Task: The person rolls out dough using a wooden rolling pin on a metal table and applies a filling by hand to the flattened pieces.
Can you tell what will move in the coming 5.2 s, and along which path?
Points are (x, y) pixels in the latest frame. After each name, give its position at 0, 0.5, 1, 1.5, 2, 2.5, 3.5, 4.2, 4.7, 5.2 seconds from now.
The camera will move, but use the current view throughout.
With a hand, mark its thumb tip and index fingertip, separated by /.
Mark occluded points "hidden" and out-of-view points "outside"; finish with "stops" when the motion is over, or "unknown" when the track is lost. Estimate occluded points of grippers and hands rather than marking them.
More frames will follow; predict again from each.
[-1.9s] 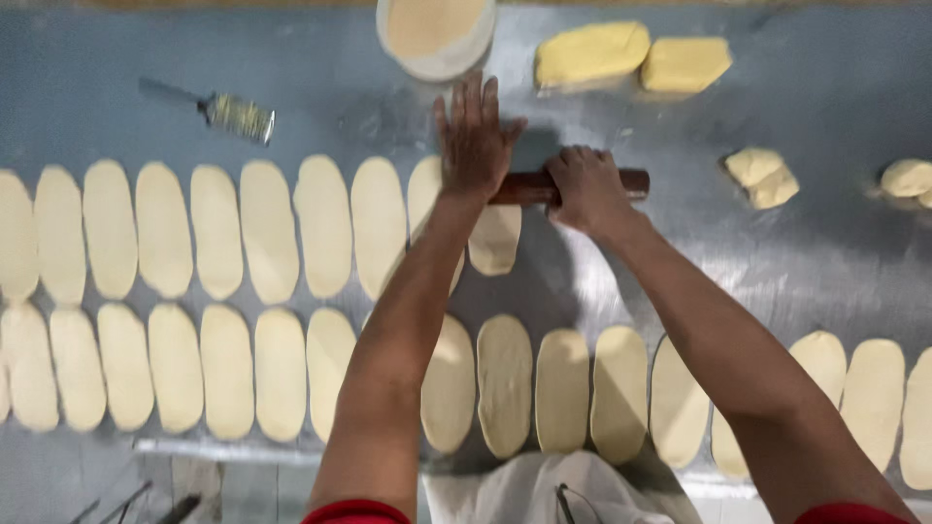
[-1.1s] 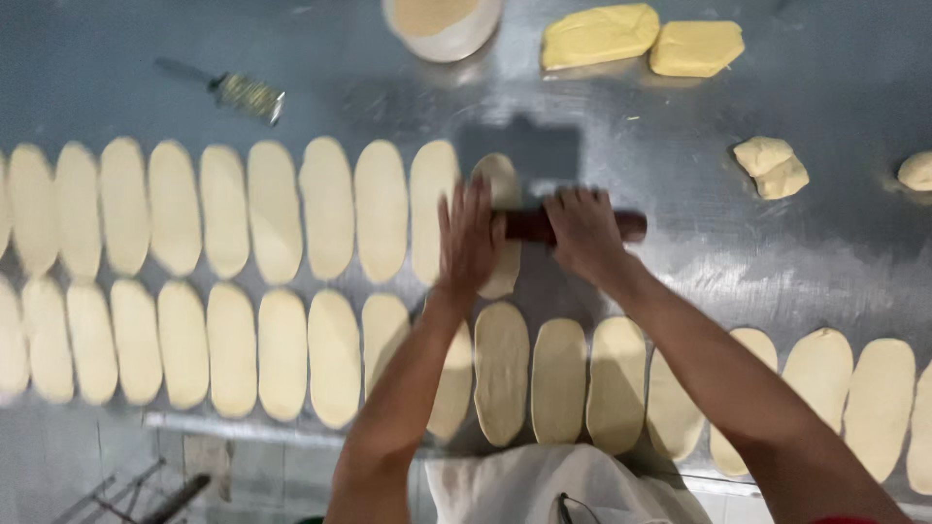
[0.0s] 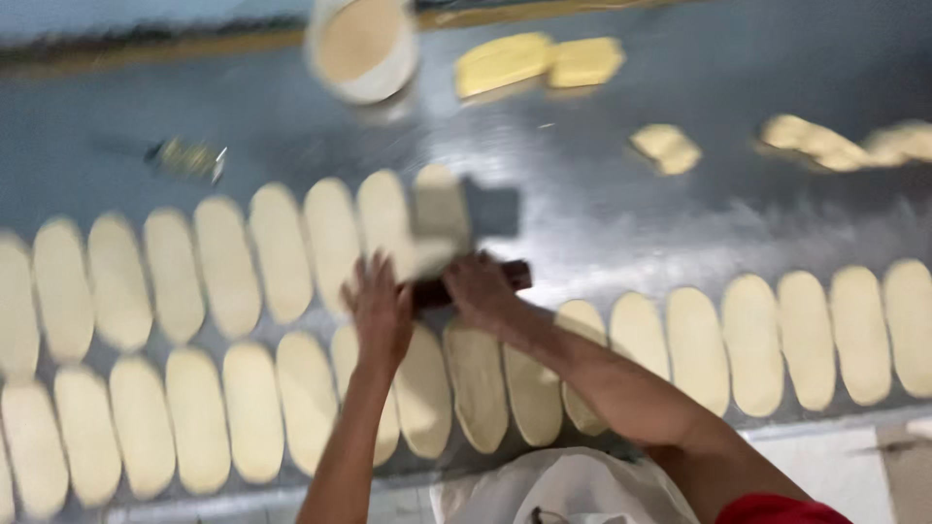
dark wooden rolling pin: (463, 285) (722, 232) (764, 125) (764, 125) (712, 149) (620, 223) (576, 211) (568, 159) (577, 269) (549, 161)
pale dough piece: (657, 141) (657, 141) (793, 72) (596, 169) (534, 209) (476, 210) (498, 209) (513, 203) (517, 200) (492, 222)
pale dough piece: (677, 156) (677, 156) (786, 85) (738, 133) (703, 169) stops
left hand: (407, 288)/(389, 259) (603, 122)/(580, 105) (683, 122)/(668, 110) (550, 195)/(535, 176) (517, 222)/(511, 193) (485, 215)/(464, 205) (454, 185)/(413, 151) (494, 88)/(454, 66) (522, 283)/(500, 243) (464, 129)/(431, 97)
right hand: (459, 322)/(452, 279) (729, 253)/(726, 208) (700, 146)/(737, 83) (699, 139)/(694, 127) (707, 181)/(739, 138) (613, 243)/(628, 199) (580, 230)/(570, 199) (564, 180)/(556, 152) (579, 295)/(564, 252) (541, 179)/(533, 142)

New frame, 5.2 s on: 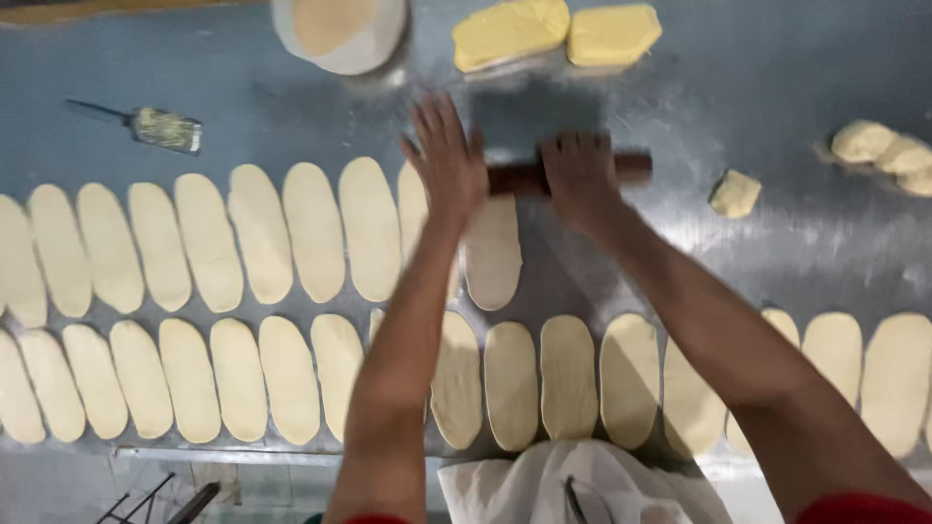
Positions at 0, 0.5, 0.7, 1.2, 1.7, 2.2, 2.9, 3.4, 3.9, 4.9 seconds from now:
dark wooden rolling pin: (565, 175) (723, 277) (792, 351) (912, 383) (852, 353) (794, 318) (635, 212) (641, 236) (616, 303) (608, 292)
pale dough piece: (492, 240) (522, 239) stops
pale dough piece: (735, 194) (735, 194) (735, 194) (748, 240) (559, 228) (558, 233) (558, 239) (570, 207) (554, 225) (532, 216)
left hand: (475, 132)/(440, 97) (552, 198)/(529, 170) (687, 243)/(659, 192) (718, 249)/(731, 225) (563, 225)/(534, 217) (634, 218)/(589, 160) (563, 172)/(538, 131) (568, 173)/(531, 131) (551, 309)/(526, 272) (526, 278)/(491, 240)
right hand: (556, 192)/(551, 151) (700, 307)/(729, 260) (776, 389)/(804, 346) (882, 406)/(901, 374) (830, 385)/(843, 333) (759, 328)/(797, 294) (605, 238)/(615, 180) (611, 262)/(612, 209) (607, 321)/(598, 279) (593, 297)/(588, 269)

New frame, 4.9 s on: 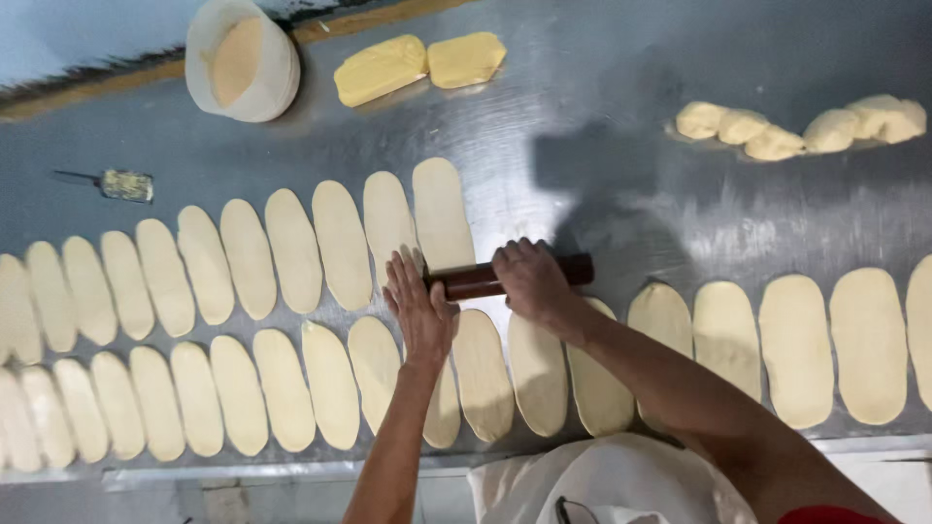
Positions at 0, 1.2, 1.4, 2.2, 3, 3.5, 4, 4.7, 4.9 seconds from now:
dark wooden rolling pin: (510, 277) (756, 235) (752, 208) (698, 285) (675, 273) (694, 268) (613, 227) (534, 136) (530, 155)
pale dough piece: (443, 218) (412, 213) stops
pale dough piece: (699, 119) (706, 135) (618, 180) hidden (515, 213) (485, 200) (477, 194) (469, 187) (469, 194)
left hand: (442, 274)/(409, 244) (674, 152)/(679, 112) (602, 195)/(580, 178) (550, 210)/(537, 190) (526, 220)/(507, 208) (478, 132)/(412, 95) (523, 181)/(471, 146) (470, 77)/(426, 39) (474, 90)/(426, 48)
right hand: (516, 286)/(505, 260) (748, 257)/(745, 234) (731, 221)/(740, 204) (676, 302)/(691, 273) (656, 288)/(673, 260) (672, 287)/(690, 257) (613, 257)/(616, 214) (527, 166)/(526, 120) (527, 188)/(522, 146)

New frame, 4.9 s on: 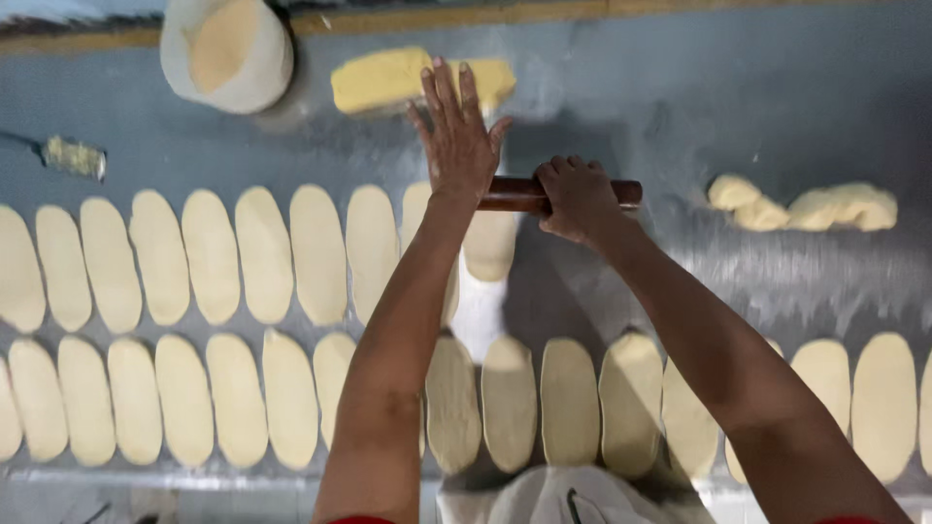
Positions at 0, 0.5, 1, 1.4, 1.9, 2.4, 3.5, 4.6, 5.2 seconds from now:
dark wooden rolling pin: (556, 195) (544, 298) (557, 195) (571, 218) (527, 306) (805, 291) (744, 328) (582, 243) (589, 184)
pale dough piece: (491, 233) (489, 228) (486, 249) (502, 232) (445, 207) stops
pale dough piece: (732, 192) (732, 192) (732, 192) (732, 192) (732, 192) (705, 196) (532, 218) (508, 247) (518, 223)
left hand: (507, 117)/(462, 64) (492, 301)/(469, 262) (487, 151)/(454, 110) (520, 147)/(475, 96) (452, 347)/(423, 321) (684, 200)/(708, 163) (542, 217)/(514, 202) (485, 228)/(452, 174) (542, 109)/(502, 58)
right hand: (547, 227)/(546, 180) (546, 314)/(533, 279) (543, 221)/(544, 165) (569, 243)/(572, 201) (533, 322)/(527, 292) (781, 306)/(812, 271) (717, 348)/(741, 309) (568, 264)/(563, 224) (573, 204)/(569, 172)

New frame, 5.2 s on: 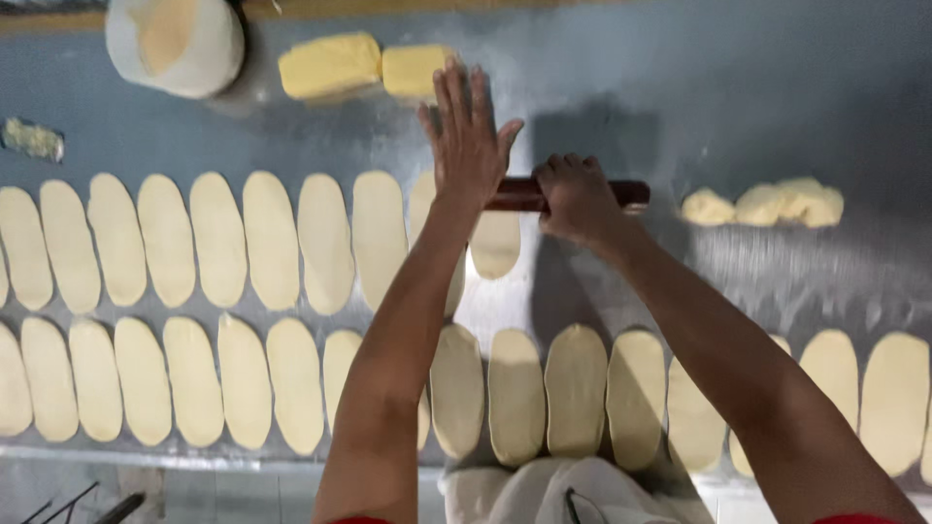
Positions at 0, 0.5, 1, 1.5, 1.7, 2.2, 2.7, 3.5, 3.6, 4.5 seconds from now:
dark wooden rolling pin: (562, 195) (553, 289) (555, 154) (570, 252) (652, 288) (872, 390) (775, 372) (634, 219) (597, 211) (591, 236)
pale dough piece: (495, 233) (493, 218) (487, 235) (498, 195) (472, 195) stops
pale dough piece: (706, 208) (706, 208) (706, 208) (706, 208) (706, 208) (679, 222) (540, 214) (529, 212) (529, 212) (534, 172)
left hand: (515, 123)/(475, 76) (505, 302)/(480, 261) (490, 80)/(441, 33) (506, 254)/(479, 216) (602, 237)/(599, 196) (677, 213)/(657, 195) (534, 203)/(505, 176) (486, 180)/(440, 139) (499, 202)/(459, 154) (542, 210)/(512, 169)
right hand: (548, 214)/(544, 183) (546, 310)/(541, 274) (543, 172)/(546, 130) (573, 265)/(565, 240) (642, 310)/(642, 281) (860, 432)/(879, 391) (769, 406)/(779, 369) (622, 236)/(623, 211) (589, 230)/(587, 194) (580, 259)/(576, 219)

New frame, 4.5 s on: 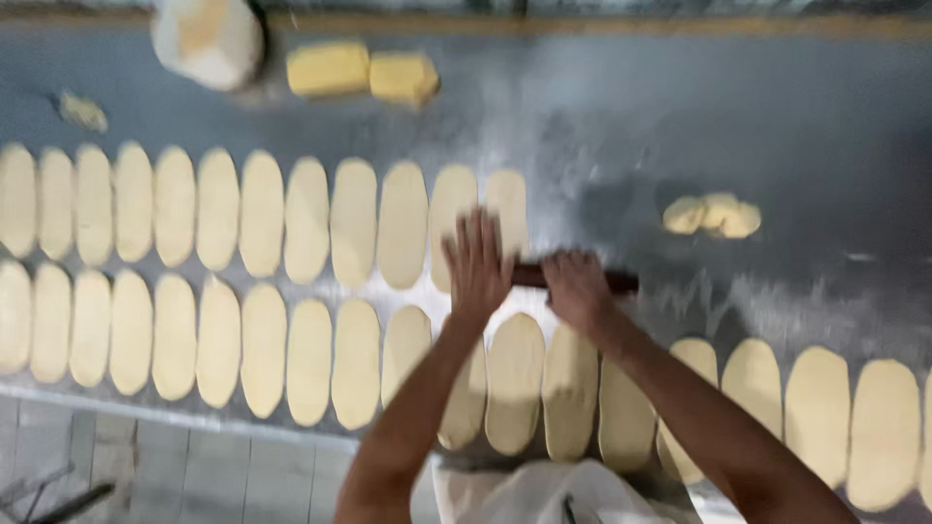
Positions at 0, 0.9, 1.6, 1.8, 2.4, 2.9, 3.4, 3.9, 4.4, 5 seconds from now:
dark wooden rolling pin: (561, 277) (569, 197) (787, 399) (784, 433) (890, 486) outside (810, 395) (697, 350) (733, 318) (610, 248)
pale dough piece: (505, 218) (501, 262) (488, 230) stops
pale dough piece: (683, 215) (683, 215) (683, 215) (683, 215) (789, 206) (681, 293) (615, 270) (549, 247) (554, 240) (561, 232)
left hand: (515, 252)/(489, 214) (507, 125)/(474, 88) (553, 244)/(524, 199) (657, 275)/(644, 208) (774, 230)/(789, 168) (669, 303)/(662, 270) (619, 270)/(616, 256) (560, 248)/(540, 234) (599, 219)/(563, 166) (568, 238)/(551, 195)
right hand: (553, 298)/(549, 261) (560, 209)/(559, 179) (762, 425)/(802, 396) (766, 463)/(799, 436) (866, 506)/(900, 491) (925, 476)/outside (786, 421)/(808, 389) (683, 376)/(701, 344) (715, 342)/(737, 310) (599, 267)/(596, 230)

